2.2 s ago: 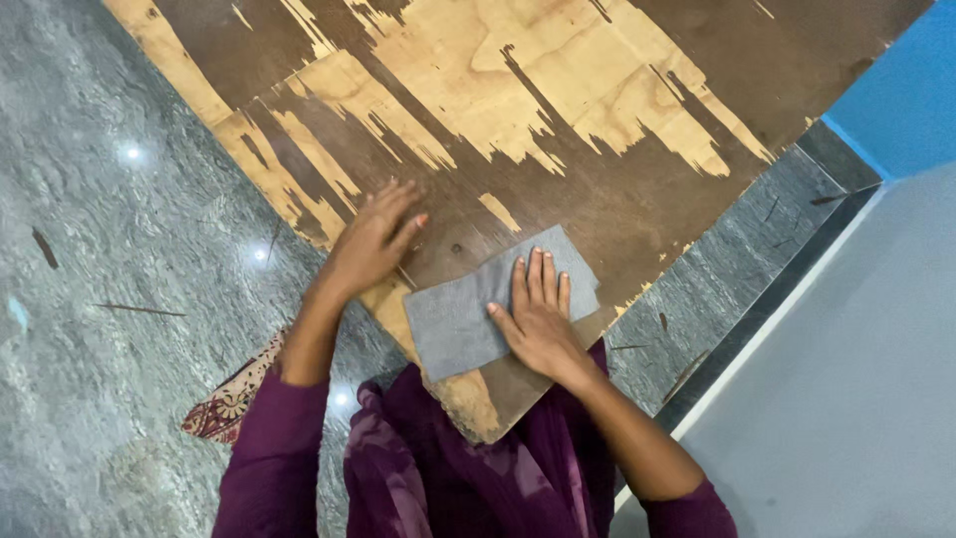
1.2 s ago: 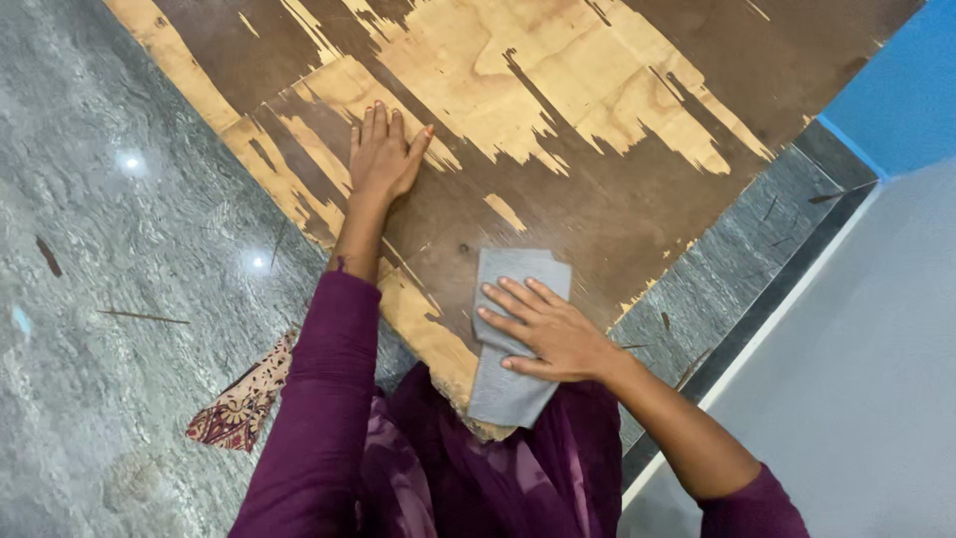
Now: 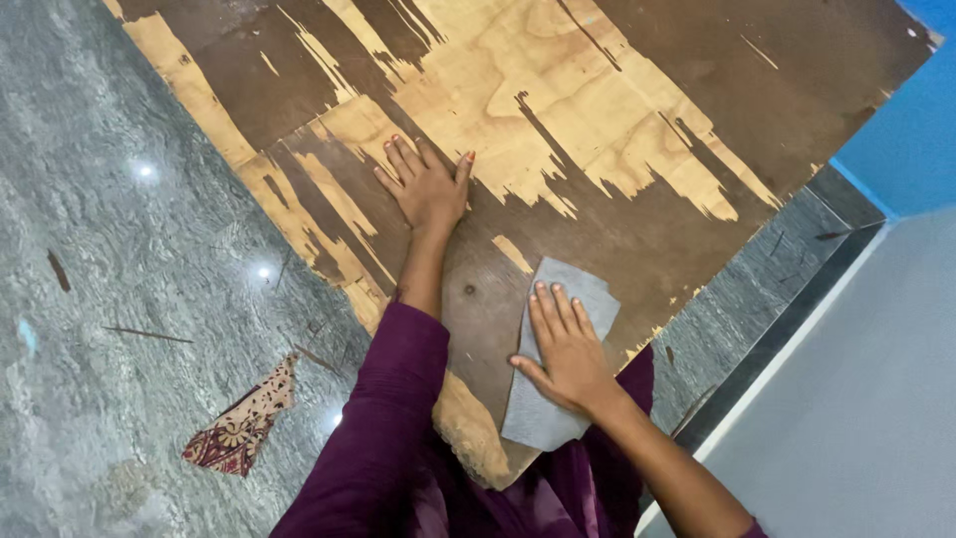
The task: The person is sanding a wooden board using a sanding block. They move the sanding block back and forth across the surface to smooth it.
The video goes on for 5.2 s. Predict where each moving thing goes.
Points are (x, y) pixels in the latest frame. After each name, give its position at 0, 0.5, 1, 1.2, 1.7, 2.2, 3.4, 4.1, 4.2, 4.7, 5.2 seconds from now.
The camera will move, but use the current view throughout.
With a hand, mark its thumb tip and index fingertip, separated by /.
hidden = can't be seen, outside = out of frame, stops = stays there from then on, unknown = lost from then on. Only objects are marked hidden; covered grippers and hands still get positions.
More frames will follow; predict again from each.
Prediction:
folded grey sandpaper sheet: (559, 354) (536, 300) (501, 388) (500, 343) (604, 321) (568, 359) (571, 360) (567, 363) (551, 368) (572, 321) (535, 362)
left hand: (469, 155)/(414, 140) (471, 160)/(421, 141) (467, 159)/(423, 142) (468, 160)/(423, 140) (434, 162)/(435, 147) (469, 166)/(450, 155) (461, 163)/(444, 151) (462, 164)/(444, 146) (462, 165)/(447, 147) (453, 167)/(457, 153) (453, 165)/(460, 149)
right hand: (512, 357)/(535, 295) (489, 295)/(506, 240) (451, 404)/(456, 339) (451, 350)/(445, 295) (566, 305)/(592, 259) (525, 350)/(546, 296) (526, 350)/(549, 298) (520, 355)/(541, 302) (504, 362)/(521, 307) (527, 304)/(550, 252) (482, 356)/(513, 299)

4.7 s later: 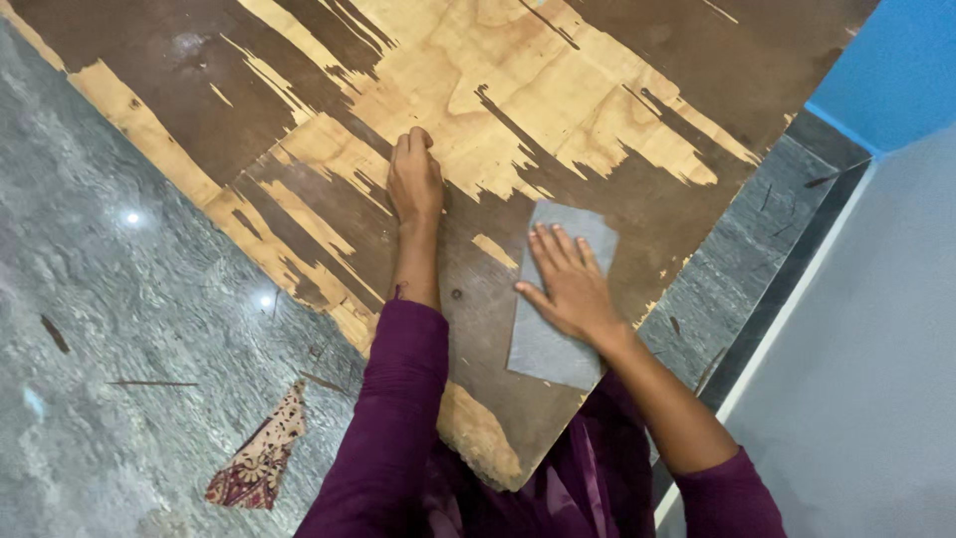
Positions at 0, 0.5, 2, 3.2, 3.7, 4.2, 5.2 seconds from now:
folded grey sandpaper sheet: (563, 296) (532, 342) (523, 283) (486, 295) (573, 296) (495, 368) (582, 332)
left hand: (425, 158)/(426, 143) (424, 156)/(428, 139) (410, 152)/(391, 135) (422, 141)/(418, 147) (431, 154)/(425, 149) (401, 158)/(408, 138) (406, 164)/(426, 136)
right hand: (516, 286)/(533, 230) (479, 343)/(503, 282) (477, 276)/(494, 220) (443, 299)/(443, 244) (535, 283)/(559, 234) (447, 376)/(449, 312) (540, 319)/(572, 269)

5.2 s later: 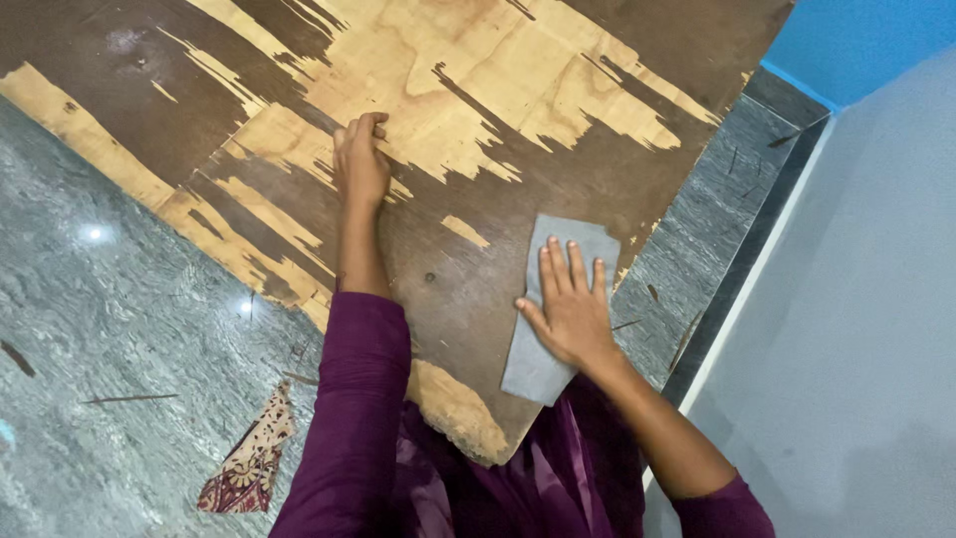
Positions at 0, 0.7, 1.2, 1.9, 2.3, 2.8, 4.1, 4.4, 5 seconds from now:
folded grey sandpaper sheet: (560, 308) (507, 248) (575, 276) (490, 263) (554, 263) (503, 334) (494, 353) (454, 302) (578, 244)
left hand: (366, 150)/(383, 119) (376, 160)/(386, 114) (375, 160)/(388, 112) (386, 142)/(368, 116) (380, 143)/(364, 113) (383, 139)/(361, 117) (380, 139)/(372, 125) stops
right hand: (517, 298)/(545, 245) (464, 237)/(479, 186) (537, 265)/(562, 216) (445, 263)/(455, 204) (511, 253)/(536, 200) (453, 350)/(468, 274) (457, 369)/(456, 301) (403, 315)/(398, 255) (538, 228)/(555, 182)

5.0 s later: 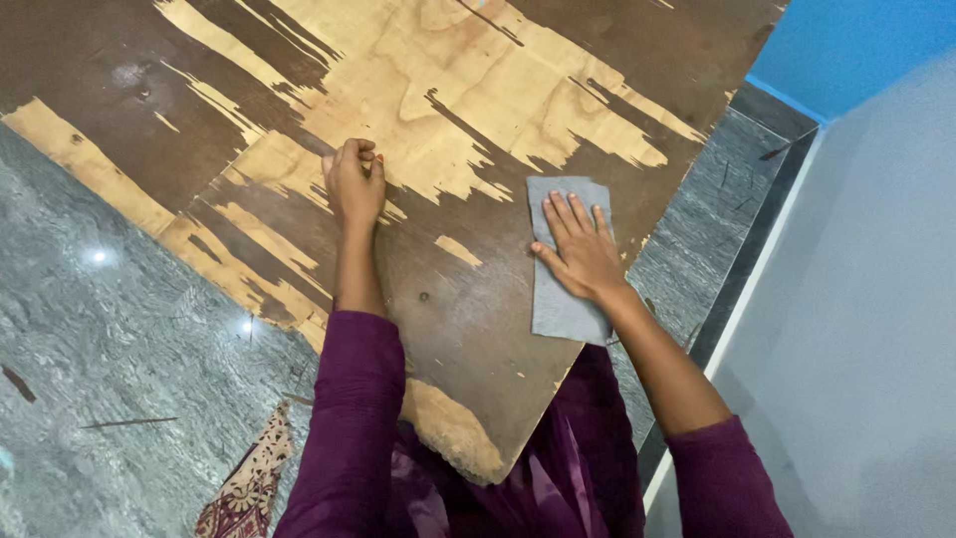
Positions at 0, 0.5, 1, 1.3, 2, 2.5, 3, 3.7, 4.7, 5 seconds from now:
folded grey sandpaper sheet: (572, 259) (490, 360) (453, 284) (513, 257) (486, 349) (479, 258) (559, 272) (451, 302) (519, 338) (457, 323)
left hand: (377, 159)/(370, 149) (360, 160)/(367, 143) (347, 142)/(355, 142) (349, 149)/(351, 143) (363, 174)/(370, 158) (364, 182)/(372, 160) (368, 176)/(372, 161) (366, 177)/(368, 151) (373, 152)/(344, 137) (379, 158)/(347, 137)
right hand: (532, 245)/(547, 200) (452, 385)/(445, 315) (407, 293)/(402, 236) (470, 252)/(476, 202) (440, 367)/(438, 300) (439, 258)/(438, 208) (520, 262)/(537, 213) (403, 309)/(398, 256) (477, 336)/(493, 279) (412, 332)/(405, 272)

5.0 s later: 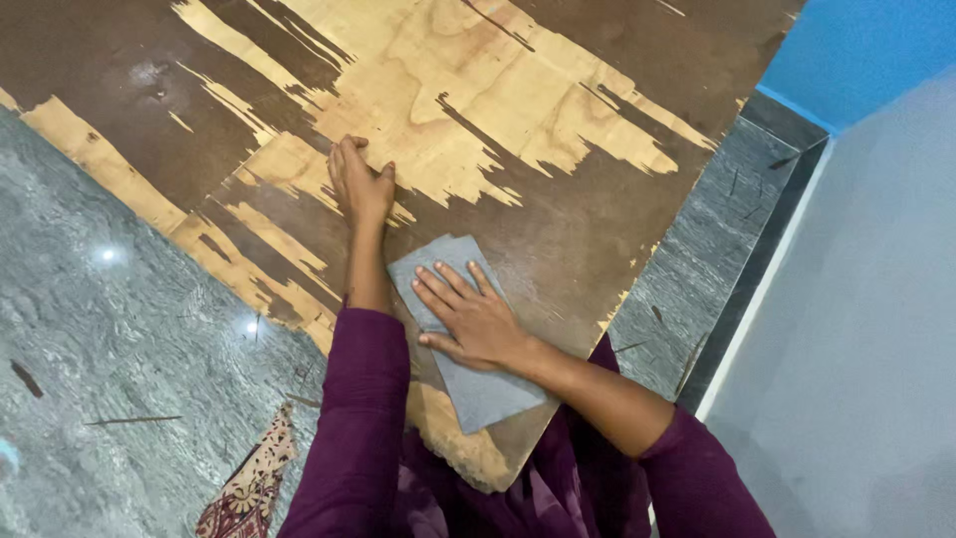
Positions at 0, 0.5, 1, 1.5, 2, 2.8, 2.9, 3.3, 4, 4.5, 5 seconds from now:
folded grey sandpaper sheet: (466, 332) (539, 263) (553, 330) (462, 320) (538, 258) (486, 357) (470, 344) (490, 268) (515, 356) (460, 286) (548, 282)
left hand: (392, 166)/(361, 144) (375, 181)/(385, 167) (380, 182)/(386, 164) (377, 180)/(383, 164) (373, 183)/(385, 164) (376, 178)/(383, 164) (375, 173)/(382, 158) (372, 182)/(385, 166) (371, 177)/(385, 161) (376, 186)/(385, 167) (375, 175)/(387, 165)
right hand: (421, 340)/(416, 280) (497, 250)/(509, 202) (510, 331)/(531, 270) (413, 336)/(402, 280) (495, 249)/(503, 201) (445, 376)/(442, 311) (425, 365)/(415, 301) (447, 272)/(449, 215) (479, 367)/(480, 304) (416, 294)/(414, 238) (504, 272)/(522, 223)

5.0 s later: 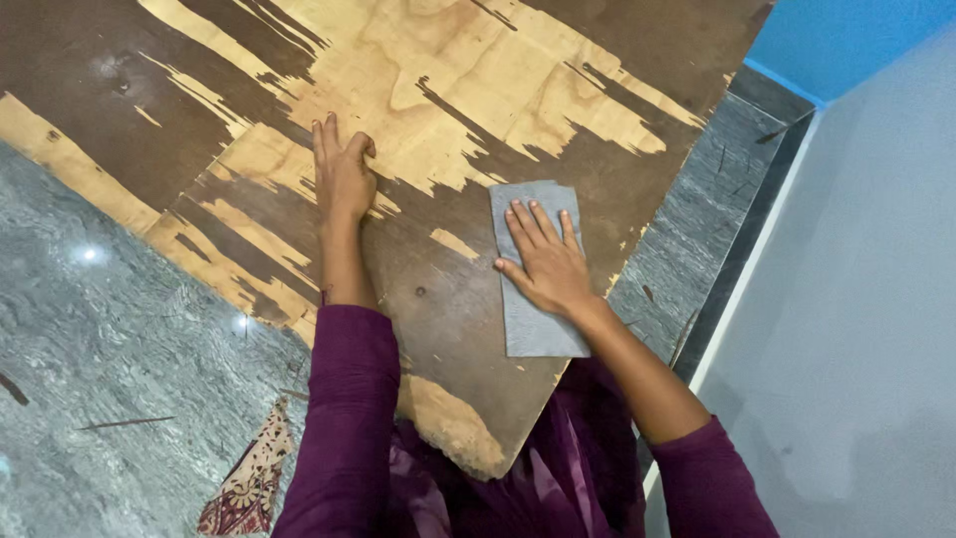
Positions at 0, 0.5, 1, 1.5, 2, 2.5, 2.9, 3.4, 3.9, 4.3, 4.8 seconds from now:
folded grey sandpaper sheet: (541, 269) (476, 361) (462, 267) (540, 306) (440, 327) (532, 265) (513, 349) (489, 265) (579, 226) (504, 284) (499, 302)
left hand: (357, 166)/(369, 155) (352, 152)/(360, 139) (352, 171)/(364, 157) (353, 175)/(361, 150) (342, 168)/(357, 142) (357, 148)/(356, 142) (363, 149)/(361, 147) (372, 152)/(366, 147) (467, 182)/(452, 155) (516, 335)/(488, 278) (509, 357)/(475, 303)
right hand: (496, 261)/(511, 210) (434, 379)/(430, 311) (418, 270)/(417, 214) (502, 302)/(510, 250) (392, 337)/(379, 283) (491, 258)/(497, 207) (477, 352)/(476, 296) (445, 262)/(446, 209) (549, 198)/(579, 167) (504, 270)/(513, 240) (474, 288)/(519, 242)

